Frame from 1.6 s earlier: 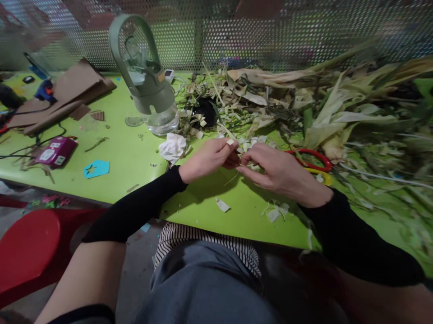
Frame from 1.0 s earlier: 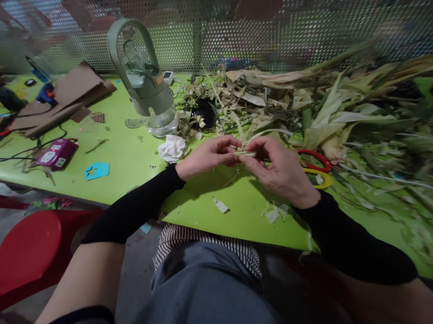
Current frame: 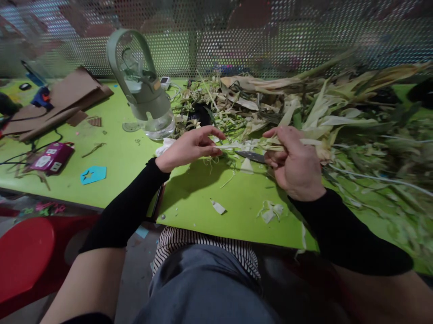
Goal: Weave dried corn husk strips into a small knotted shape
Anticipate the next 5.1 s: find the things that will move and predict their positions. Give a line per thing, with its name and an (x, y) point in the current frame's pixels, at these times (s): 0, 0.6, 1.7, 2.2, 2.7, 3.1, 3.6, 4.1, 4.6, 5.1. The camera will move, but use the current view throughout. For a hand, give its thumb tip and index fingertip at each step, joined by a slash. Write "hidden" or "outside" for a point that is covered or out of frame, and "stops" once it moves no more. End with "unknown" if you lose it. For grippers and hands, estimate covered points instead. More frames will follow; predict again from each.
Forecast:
woven corn husk strips: (230, 147) (245, 151) (238, 151) (241, 158) (243, 160) (241, 159) (236, 155) (239, 155) stops
left hand: (221, 151)/(224, 142) (245, 151)/(235, 163) (252, 160)/(241, 168) (244, 174)/(238, 173) (239, 171)/(240, 176) (240, 168)/(241, 170) (245, 164)/(231, 164) (238, 157)/(232, 156) (239, 158)/(234, 162) (249, 158)/(237, 162)
right hand: (268, 124)/(269, 138) (247, 140)/(238, 154) (236, 150)/(238, 152) (232, 161)/(236, 159) (234, 156)/(241, 157) (237, 148)/(244, 153) (246, 151)/(272, 166) (235, 148)/(245, 164) (237, 147)/(247, 157) (238, 145)/(242, 152)

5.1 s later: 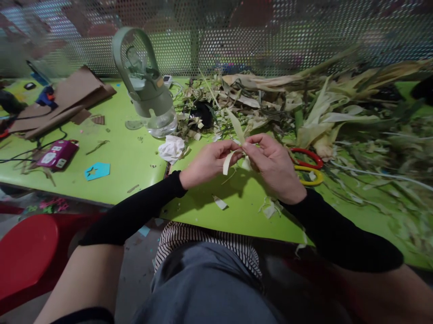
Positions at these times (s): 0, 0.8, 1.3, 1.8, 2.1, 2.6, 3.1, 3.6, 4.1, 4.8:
woven corn husk strips: (242, 148) (241, 151) (248, 160) (245, 154) (238, 154) (243, 157) (239, 150) (242, 152) (236, 153) (237, 153)
left hand: (250, 154)/(239, 159) (252, 162)/(244, 162) (258, 171)/(245, 171) (244, 151)/(246, 156) (246, 157)/(239, 159) (248, 159)/(243, 163) (239, 147)/(237, 149) (248, 157)/(240, 156) (239, 157)/(236, 155) (240, 158)/(235, 154)
right hand: (240, 142)/(244, 149) (236, 144)/(244, 149) (243, 141)/(257, 152) (252, 131)/(253, 148) (242, 145)/(257, 162) (246, 149)/(268, 165) (257, 131)/(258, 144) (235, 145)/(243, 152) (231, 151)/(236, 148) (229, 153)/(237, 153)

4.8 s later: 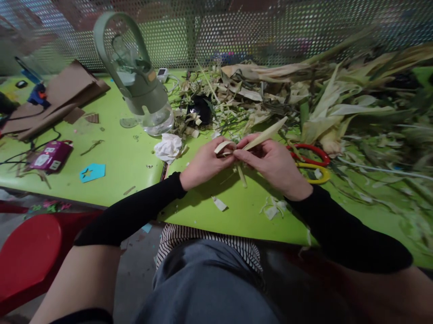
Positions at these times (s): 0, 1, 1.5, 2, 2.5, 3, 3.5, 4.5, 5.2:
woven corn husk strips: (237, 151) (249, 159) (239, 148) (237, 150) (240, 148) (239, 151) (232, 144) (237, 137) (229, 143)
left hand: (240, 156)/(235, 152) (249, 160)/(244, 161) (235, 147)/(233, 148) (235, 148)/(232, 155) (234, 149)/(232, 153) (238, 155)/(241, 147) (234, 141)/(228, 143) (238, 143)/(237, 134) (236, 141)/(230, 142)
right hand: (229, 151)/(237, 151) (239, 140)/(248, 144) (233, 151)/(234, 147) (233, 151)/(236, 154) (237, 147)/(237, 149) (239, 141)/(239, 147) (235, 144)/(237, 145) (245, 139)/(245, 136) (235, 153)/(223, 157)

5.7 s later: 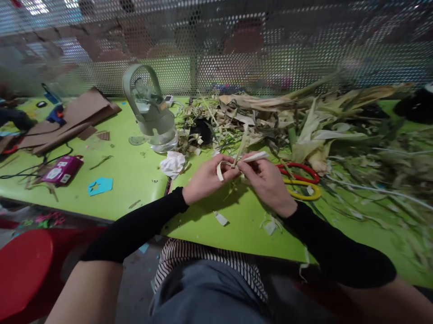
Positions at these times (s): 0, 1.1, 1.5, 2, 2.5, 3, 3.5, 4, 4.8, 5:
woven corn husk strips: (235, 164) (233, 164) (232, 164) (234, 165) (235, 166) (235, 167) (237, 174) (236, 174) (238, 178) (239, 177)
left hand: (241, 169)/(234, 165) (240, 167)/(231, 167) (234, 161)/(229, 166) (239, 164)/(232, 171) (238, 171)/(237, 178) (241, 168)/(235, 185) (241, 171)/(246, 184) (240, 169)/(243, 183) (244, 184)/(246, 186) (241, 179)/(243, 185)
right hand: (234, 161)/(238, 164) (235, 167)/(235, 165) (238, 166)/(235, 160) (237, 166)/(234, 166) (237, 168)/(232, 170) (234, 168)/(231, 165) (242, 166)/(231, 166) (241, 172)/(244, 178) (237, 178)/(240, 183) (240, 175)/(237, 179)

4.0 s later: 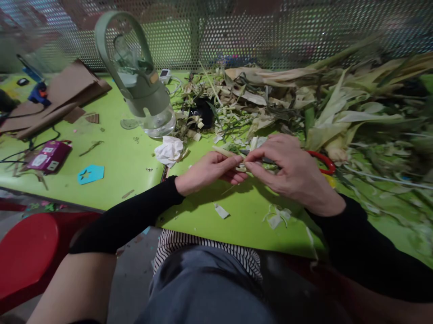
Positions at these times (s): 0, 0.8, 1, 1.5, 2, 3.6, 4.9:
woven corn husk strips: (242, 163) (243, 167) (245, 166) (246, 166) (244, 148) (243, 157) (252, 167)
left hand: (246, 156)/(248, 172) (249, 175)/(252, 177) (247, 169)/(248, 175) (246, 167)/(250, 172) (238, 150)/(244, 147) (247, 160)/(244, 155) (263, 170)/(243, 180)
right hand: (247, 160)/(250, 167) (242, 168)/(246, 173) (247, 164)/(242, 168) (248, 163)/(251, 166) (263, 135)/(270, 131) (253, 143)/(251, 152) unknown

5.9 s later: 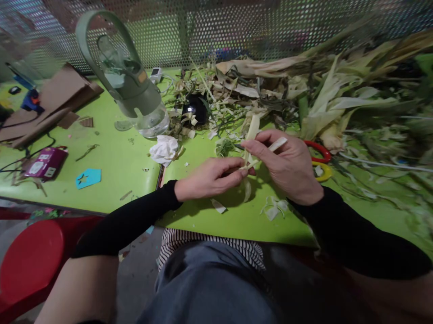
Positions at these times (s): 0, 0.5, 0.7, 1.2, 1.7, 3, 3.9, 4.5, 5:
woven corn husk strips: (248, 164) (238, 154) (239, 155) (235, 148) (235, 148) (234, 150) (234, 150) (235, 155) (239, 158)
left hand: (252, 172)/(234, 181) (245, 145)/(243, 168) (244, 146)/(244, 171) (236, 144)/(240, 155) (235, 149)/(228, 155) (237, 151)/(231, 147) (238, 152)/(233, 151) (238, 160)/(232, 159) (241, 165)/(243, 161)
right hand: (238, 139)/(249, 150) (233, 147)/(243, 152) (238, 141)/(248, 147) (242, 133)/(244, 147) (232, 151)/(240, 155) (231, 152)/(237, 160) (230, 146)/(234, 148) stops

